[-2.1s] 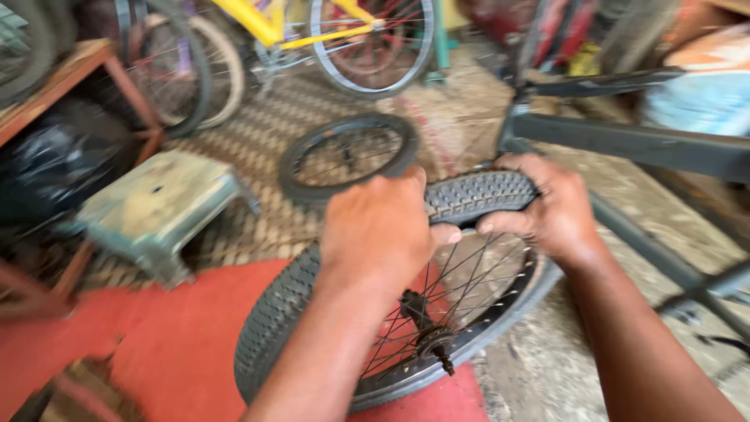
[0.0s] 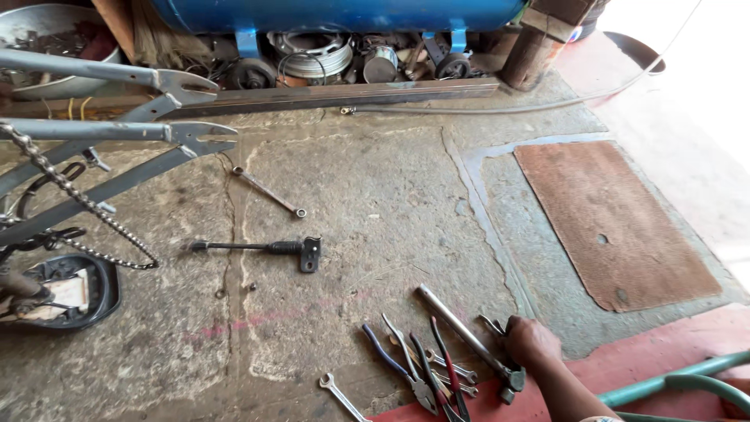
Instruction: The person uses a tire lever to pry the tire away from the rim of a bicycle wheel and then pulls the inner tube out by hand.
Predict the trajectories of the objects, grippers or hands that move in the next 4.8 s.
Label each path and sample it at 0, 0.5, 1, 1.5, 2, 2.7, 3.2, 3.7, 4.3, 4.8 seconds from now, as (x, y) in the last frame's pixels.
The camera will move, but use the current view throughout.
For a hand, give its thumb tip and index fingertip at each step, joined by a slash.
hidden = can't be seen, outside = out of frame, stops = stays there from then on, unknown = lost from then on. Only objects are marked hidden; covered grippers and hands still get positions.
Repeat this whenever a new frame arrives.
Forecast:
metal tire lever: (490, 325) (437, 275) outside hidden outside outside outside outside outside hidden
metal tire lever with bent end: (499, 327) (419, 389) outside hidden hidden hidden outside stops
right hand: (503, 339)/(511, 335) (447, 291)/(442, 284) outside unknown

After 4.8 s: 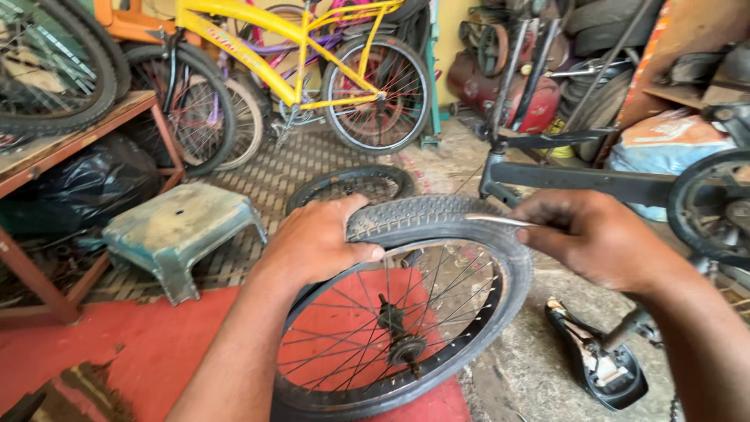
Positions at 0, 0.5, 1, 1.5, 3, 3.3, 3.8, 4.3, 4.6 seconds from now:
bicycle wheel with knobby black tire: (396, 307) (404, 310) (409, 295) (399, 293) (397, 320) (395, 318) (374, 308) stops
metal tire lever: (502, 219) (495, 251) hidden hidden (477, 226) (465, 226) (433, 247) (420, 252) (410, 266)
metal tire lever with bent end: outside outside (533, 418) hidden hidden hidden (411, 243) (400, 269) (390, 252)
left hand: (377, 257)/(368, 204) (394, 257)/(378, 206) (445, 234)/(419, 193) (434, 232)/(406, 193) (414, 266)/(389, 220) (416, 266)/(389, 224) (375, 258)/(348, 199) (362, 255)/(336, 198) (369, 255)/(344, 199)
right hand: (515, 234)/(512, 225) (522, 282)/(521, 273) outside (543, 395)/(550, 389) (478, 244)/(487, 235) (471, 240)/(476, 228) (426, 249)/(431, 245) (400, 257)/(391, 263) (391, 270)/(398, 284)

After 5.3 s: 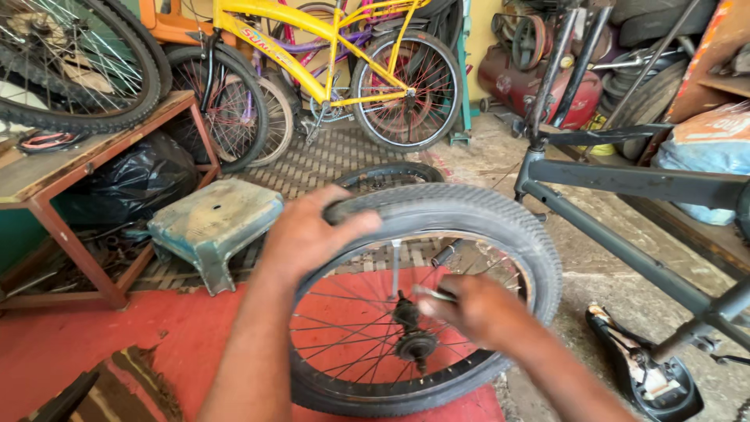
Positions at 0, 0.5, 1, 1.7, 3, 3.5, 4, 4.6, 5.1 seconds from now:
bicycle wheel with knobby black tire: (416, 301) (406, 304) (408, 314) (394, 302) (385, 301) (402, 303) (400, 302) (420, 305) (420, 301)
metal tire lever: (434, 294) (504, 235) (503, 252) (469, 245) (402, 262) (428, 262) (458, 257) (460, 267) (477, 269)
left hand: (382, 224)/(352, 195) (453, 241)/(435, 180) (456, 266)/(428, 204) (444, 245)/(419, 191) (370, 254)/(359, 181) (397, 250)/(384, 179) (381, 251)/(364, 183) (436, 252)/(413, 186) (440, 246)/(413, 180)
right hand: (429, 303)/(442, 302) (522, 250)/(513, 237) (525, 256)/(521, 247) (490, 251)/(480, 257) (402, 281)/(388, 277) (421, 280)/(408, 272) (473, 283)/(462, 276) (437, 281)/(436, 276) (472, 280)/(466, 281)

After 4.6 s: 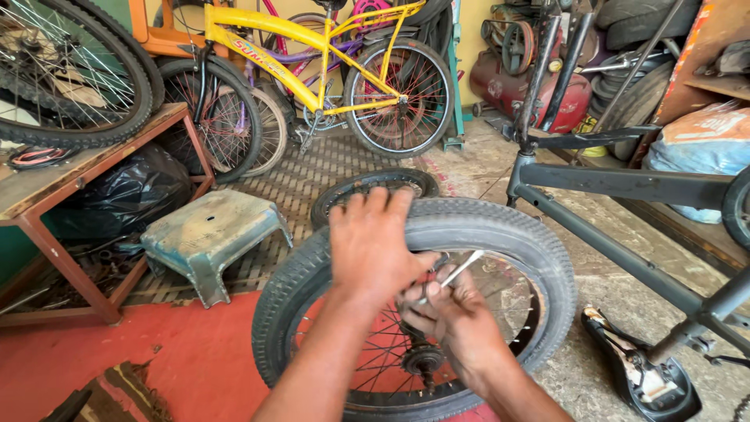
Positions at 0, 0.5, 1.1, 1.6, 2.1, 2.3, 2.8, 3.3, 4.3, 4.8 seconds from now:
metal tire lever: (455, 273) (473, 274) (506, 274) (424, 310) (418, 309) (413, 319) (482, 296) (483, 244) (478, 246) (434, 270)
metal tire lever with bent end: (416, 287) (416, 287) (416, 287) (416, 287) (419, 297) (420, 295) (474, 279) stops
left hand: (430, 259)/(405, 192) (433, 253)/(405, 186) (437, 254)/(411, 187) (439, 261)/(407, 194) (449, 261)/(416, 192) (450, 263)/(415, 191) (346, 280)/(334, 217) (408, 272)/(397, 203) (432, 255)/(410, 201) (412, 259)/(391, 205)
right hand: (432, 288)/(431, 283) (468, 286)/(462, 287) (527, 286)/(524, 293) (419, 314)/(420, 299) (408, 314)/(408, 311) (413, 325)/(411, 314) (477, 310)/(468, 286) (510, 253)/(508, 239) (507, 246)/(499, 241) (427, 295)/(413, 288)

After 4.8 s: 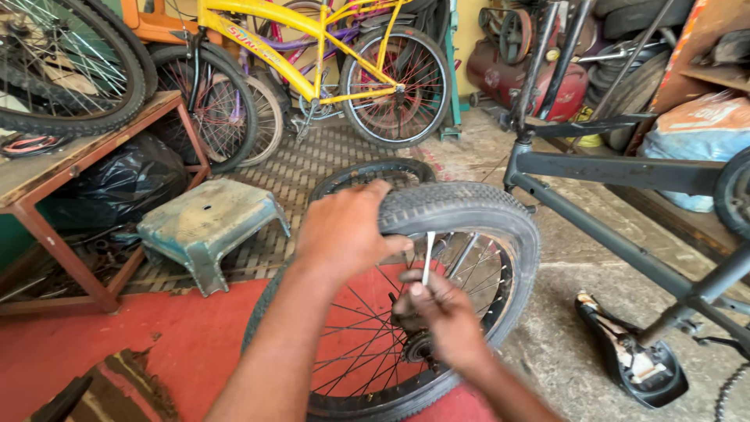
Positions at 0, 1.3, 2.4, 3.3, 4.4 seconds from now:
bicycle wheel with knobby black tire: (395, 305) (425, 302) (429, 294) (435, 244) (436, 277)
metal tire lever with bent end: (462, 257) (468, 259) (506, 254) stops
left hand: (406, 249)/(385, 196) (406, 256)/(405, 192) (376, 201)/(376, 178) (353, 316)/(347, 312) (442, 167)/(443, 160)
right hand: (420, 285)/(407, 279) (456, 292)/(466, 301) (426, 199)/(444, 192) (453, 140)/(454, 161) (475, 137)/(458, 147)

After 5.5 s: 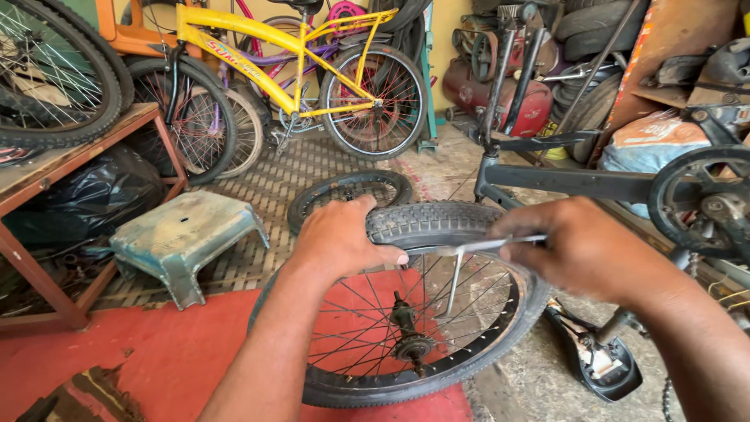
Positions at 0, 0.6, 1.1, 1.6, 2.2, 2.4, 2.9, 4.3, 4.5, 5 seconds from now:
bicycle wheel with knobby black tire: (401, 305) (396, 314) (386, 313) (381, 309) (377, 305) (372, 298) (385, 298) (375, 309) (380, 312) (396, 312)
metal tire lever: (498, 244) (446, 245) (436, 252) (427, 258) (388, 291) (442, 257) (460, 247) hidden (556, 235) (551, 301)
metal tire lever with bent end: (455, 281) (455, 281) (455, 281) (455, 281) (455, 281) (455, 281) (455, 281) hidden hidden (549, 311)
left hand: (400, 261)/(372, 207) (404, 267)/(387, 228) (408, 260)/(390, 229) (393, 263)/(371, 206) (382, 256)/(363, 210) (364, 252)/(339, 211) (399, 242)/(376, 196) (374, 246)/(344, 203) (369, 244)/(337, 211) (351, 242)/(328, 211)
right hand: (504, 251)/(494, 232) (474, 228)/(464, 234) (460, 226)/(459, 225) (442, 273)/(445, 270) (406, 306)/(405, 306) (443, 272)/(446, 273) (447, 257)/(440, 256) (468, 354)/(464, 360) (534, 252)/(528, 265) (524, 325)/(538, 286)

